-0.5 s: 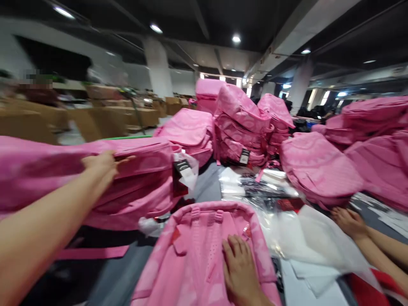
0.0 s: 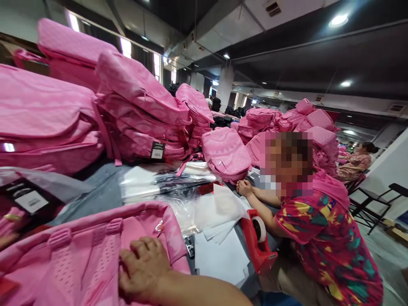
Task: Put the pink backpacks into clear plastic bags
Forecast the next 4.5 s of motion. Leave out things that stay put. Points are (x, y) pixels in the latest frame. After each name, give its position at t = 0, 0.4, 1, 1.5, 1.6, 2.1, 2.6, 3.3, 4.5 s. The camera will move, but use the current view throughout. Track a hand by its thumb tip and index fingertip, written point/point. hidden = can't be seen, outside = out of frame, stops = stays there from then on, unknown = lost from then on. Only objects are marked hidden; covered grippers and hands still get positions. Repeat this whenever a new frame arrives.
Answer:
pink backpack with mesh straps: (89, 268) (86, 289) outside outside outside outside outside (104, 297) (94, 286)
right hand: (115, 276)/(120, 256) (105, 275)/(117, 250) (123, 260)/(123, 240) outside outside outside (103, 270)/(97, 246) (133, 248)/(122, 236) (163, 165)/(180, 172)

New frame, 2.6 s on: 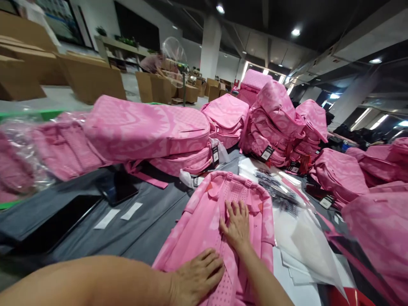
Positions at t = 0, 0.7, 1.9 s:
pink backpack with mesh straps: (220, 242) (221, 231) (223, 221)
left hand: outside/(228, 266) (229, 232)/(232, 210) (242, 245)/(243, 221)
right hand: (223, 214)/(226, 198) (239, 215)/(236, 202) (296, 174)/(298, 184)

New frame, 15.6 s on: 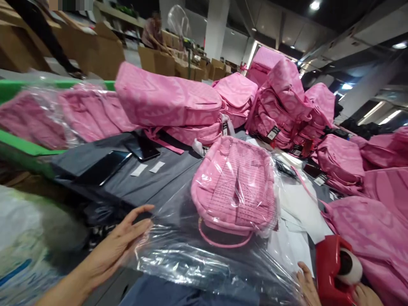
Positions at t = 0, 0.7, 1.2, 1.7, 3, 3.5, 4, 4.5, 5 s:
pink backpack with mesh straps: (235, 185) (235, 185) (235, 185) (236, 185) (227, 183) (227, 184) (226, 185) (233, 185) (233, 186)
clear plastic bag: (223, 221) (230, 202) (230, 201) (230, 200) (224, 192) (224, 194) stops
left hand: (152, 217)/(152, 214) (150, 216)/(157, 222) (193, 224)/(195, 209) (217, 229)/(215, 235) (225, 215)/(216, 219) unknown

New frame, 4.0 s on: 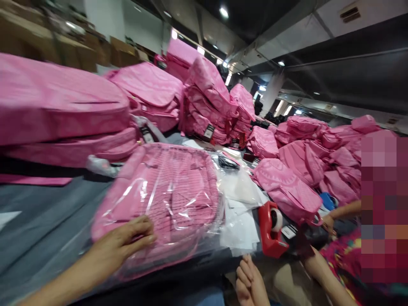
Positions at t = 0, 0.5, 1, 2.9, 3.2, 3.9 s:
pink backpack with mesh straps: (161, 200) (167, 196) (168, 198) hidden (167, 197) (170, 199)
right hand: (254, 253)/(251, 266) (186, 229)/(192, 226) (185, 237)/(196, 227) (290, 244)/(291, 251) (249, 248)/(248, 264) (161, 207)/(163, 204)

